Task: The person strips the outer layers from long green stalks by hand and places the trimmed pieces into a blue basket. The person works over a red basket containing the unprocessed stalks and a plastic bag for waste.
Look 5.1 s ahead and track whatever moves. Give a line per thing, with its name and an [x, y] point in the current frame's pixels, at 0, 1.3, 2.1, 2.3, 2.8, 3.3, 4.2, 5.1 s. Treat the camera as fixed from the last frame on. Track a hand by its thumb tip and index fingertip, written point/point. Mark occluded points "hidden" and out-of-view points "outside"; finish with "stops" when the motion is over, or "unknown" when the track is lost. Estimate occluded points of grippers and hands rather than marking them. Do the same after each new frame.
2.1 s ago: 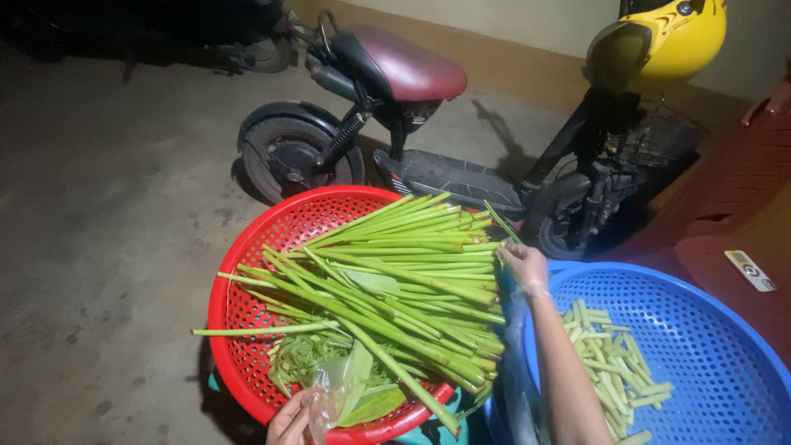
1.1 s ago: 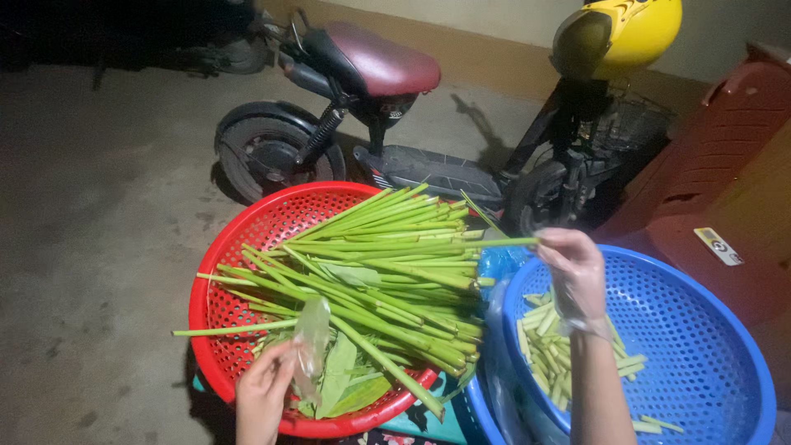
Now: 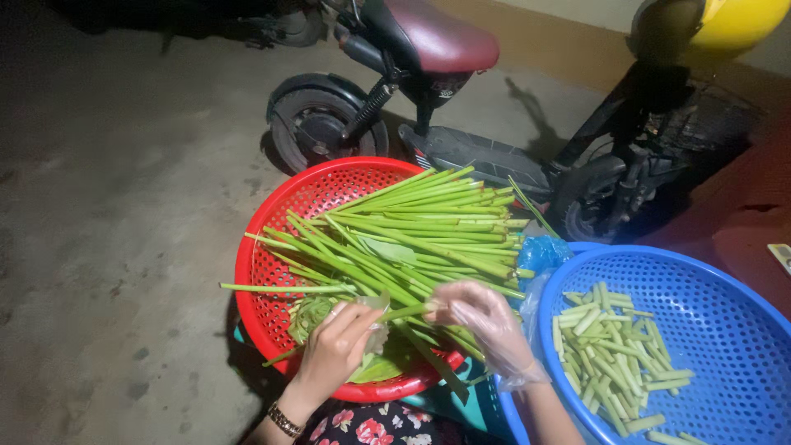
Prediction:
long green stalk: [377, 318] [186, 286] [379, 311] [380, 317] [377, 311] [349, 302] [189, 297] [334, 291]
crumpled clear plastic film: [372, 321] [133, 283] [361, 348] [362, 351] [366, 346] [349, 326] [150, 298] [340, 310]
left hand: [367, 329]/[379, 312] [98, 273]/[100, 252] [361, 322]/[368, 311] [363, 328]/[371, 320] [364, 324]/[370, 318] [343, 313]/[348, 308] [121, 293]/[123, 273] [330, 308]/[333, 303]
right hand: [451, 308]/[441, 296] [459, 312]/[457, 313] [411, 297]/[402, 290] [402, 305]/[397, 302] [397, 302]/[392, 299] [388, 290]/[382, 289] [564, 279]/[562, 280] [341, 288]/[338, 275]

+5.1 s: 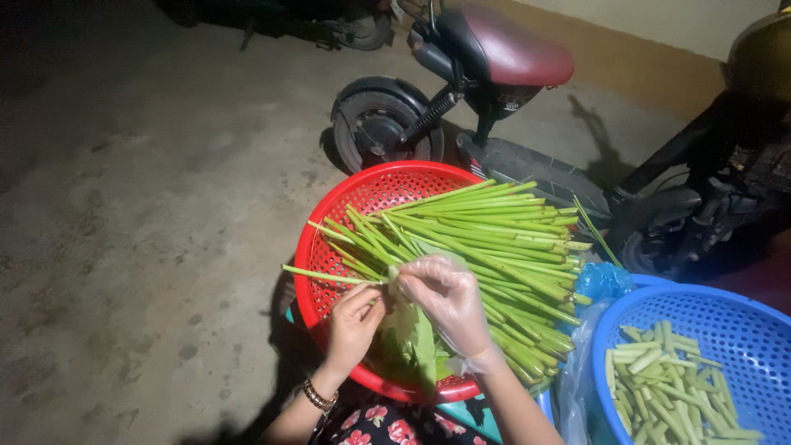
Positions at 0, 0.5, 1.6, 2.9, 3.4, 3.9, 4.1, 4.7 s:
long green stalk: [393, 287] [370, 284] [250, 290] [434, 337] [438, 346] [448, 363] [458, 366] [452, 346]
crumpled clear plastic film: [393, 307] [376, 305] [258, 279] [412, 352] [421, 360] [439, 372] [451, 377] [428, 352]
left hand: [384, 303]/[386, 298] [361, 288]/[367, 288] [225, 281]/[238, 269] [419, 332]/[431, 328] [430, 338]/[442, 335] [444, 354]/[455, 353] [454, 359]/[461, 355] [425, 327]/[430, 325]
right hand: [405, 284]/[402, 272] [424, 287]/[420, 285] [415, 303]/[403, 285] [457, 337]/[448, 319] [456, 335]/[445, 325] [661, 351]/[647, 339] [711, 378]/[724, 363] [474, 357]/[473, 342]

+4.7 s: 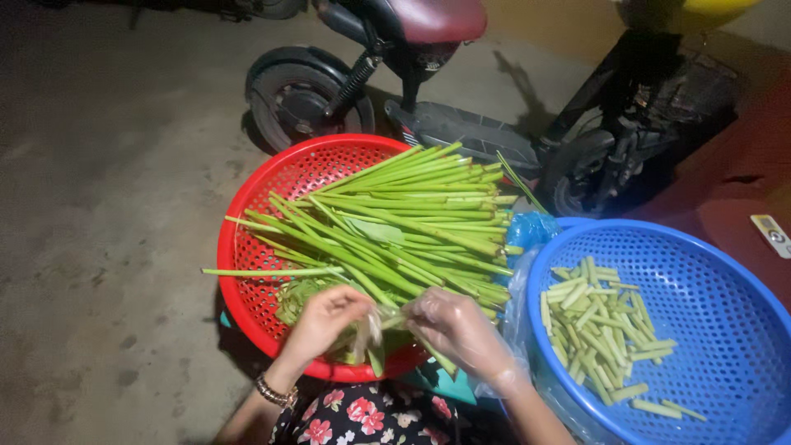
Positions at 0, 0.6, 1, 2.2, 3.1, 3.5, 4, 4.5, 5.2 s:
long green stalk: [389, 321] [380, 320] [368, 315] [23, 308] [315, 283] [267, 273] [105, 305] outside [117, 385]
crumpled clear plastic film: [370, 331] [371, 345] [364, 345] [9, 311] [317, 296] [273, 276] [73, 302] outside [96, 384]
left hand: [363, 307]/[369, 304] [368, 324]/[368, 310] [356, 319]/[356, 308] outside [317, 294]/[308, 280] [246, 277]/[243, 272] [36, 308]/[28, 294] outside [69, 383]/[82, 367]
right hand: [408, 330]/[405, 315] [394, 319]/[390, 310] [378, 316]/[379, 315] [407, 295]/[407, 301] [321, 284]/[331, 283] [375, 286]/[379, 289] [403, 281]/[406, 283] [353, 292]/[354, 288] [308, 313]/[307, 300]

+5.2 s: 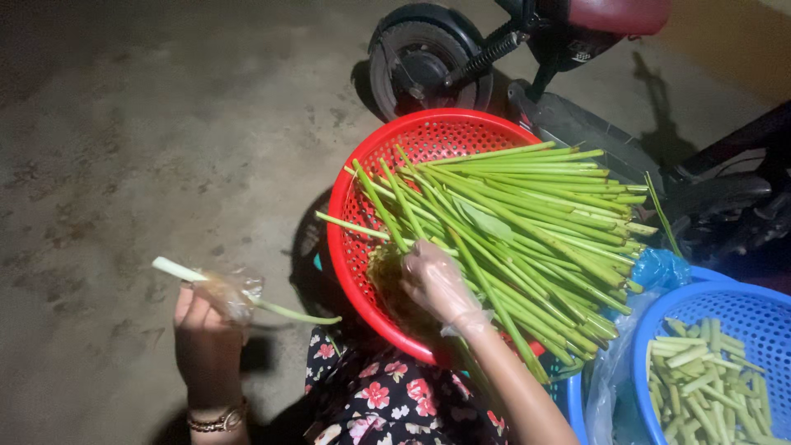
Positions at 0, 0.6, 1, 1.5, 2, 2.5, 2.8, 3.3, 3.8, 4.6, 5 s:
long green stalk: [245, 299] [289, 300] [296, 305] [376, 283] [466, 291] [487, 309] [476, 304] [453, 313] [441, 307] [437, 317] [432, 307]
pair of long green stalks: [426, 260] [437, 273] [446, 270] [526, 198] [511, 210] stops
crumpled clear plastic film: [230, 293] [283, 299] [292, 302] [386, 288] [463, 313] [417, 299] [441, 329] [414, 353] [403, 350] [392, 360] [390, 354]
left hand: [211, 285]/[222, 274] [254, 284]/[268, 273] [272, 289]/[279, 276] [359, 273]/[364, 255] [453, 291]/[454, 279] [408, 275]/[418, 266] [435, 311]/[452, 302] [429, 327]/[434, 317] [415, 324]/[422, 319] [402, 337]/[409, 333] [403, 327]/[408, 328]
right hand: [407, 284]/[409, 271] [439, 307]/[442, 290] [475, 345]/[478, 307] [582, 235]/[569, 207] [500, 288]/[493, 265] [552, 255]/[542, 264] [548, 259]/[538, 265] [528, 313]/[534, 279] [540, 284]/[523, 292] [489, 310]/[487, 308] [556, 282]/[549, 279]

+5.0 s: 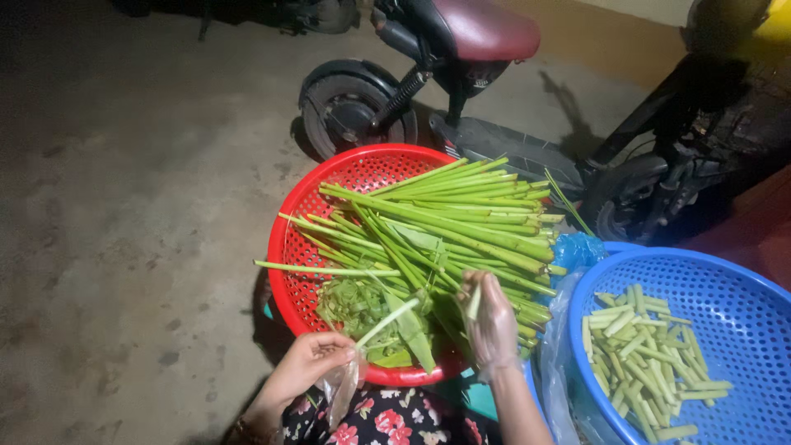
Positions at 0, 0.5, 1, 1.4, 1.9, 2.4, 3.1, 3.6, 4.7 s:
long green stalk: [377, 329] [372, 345] [388, 319] [385, 334] [379, 329] [374, 322] [366, 302] [300, 293] [373, 332]
handful of short peeled stalk pieces: [473, 303] [412, 334] [429, 323] [422, 334] [464, 311] [482, 308] [401, 340] [418, 325] [468, 347]
crumpled clear plastic film: [344, 383] [347, 384] [341, 346] [366, 365] [362, 362] [356, 357] [365, 349] [313, 332] [369, 372]
left hand: [352, 354]/[358, 354] [351, 360]/[358, 359] [326, 325]/[337, 317] [358, 346]/[363, 340] [357, 339]/[359, 333] [348, 334]/[353, 328] [351, 324]/[360, 315] [291, 320]/[300, 308] [351, 360]/[357, 351]
right hand: [478, 279]/[472, 278] [397, 340]/[402, 344] [421, 327]/[419, 325] [417, 339]/[418, 332] [469, 292]/[460, 299] [468, 306]/[469, 297] [387, 352]/[386, 350] [410, 340]/[411, 314] [454, 352]/[445, 346]

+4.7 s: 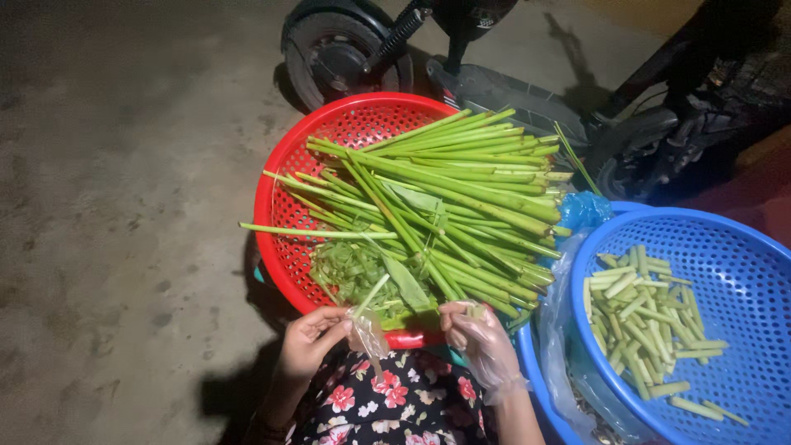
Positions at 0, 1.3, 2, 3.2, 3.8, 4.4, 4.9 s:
long green stalk: hidden hidden hidden [544, 160] [476, 300] [439, 267] [438, 274]
handful of short peeled stalk pieces: [470, 311] [627, 292] hidden hidden hidden hidden hidden
crumpled clear plastic film: [367, 336] [351, 291] [353, 280] [356, 262] [363, 263] [381, 287] [380, 301]
left hand: [349, 325]/[354, 315] [338, 289]/[339, 279] [343, 283]/[338, 274] [341, 254]/[340, 247] [354, 262]/[353, 258] [370, 286]/[385, 267] [379, 298]/[386, 275]
right hand: [456, 317]/[446, 311] [617, 306]/[626, 298] [563, 205]/[563, 197] [634, 178]/[641, 173] [549, 279]/[554, 266] [532, 270]/[537, 263] [518, 266]/[521, 258]

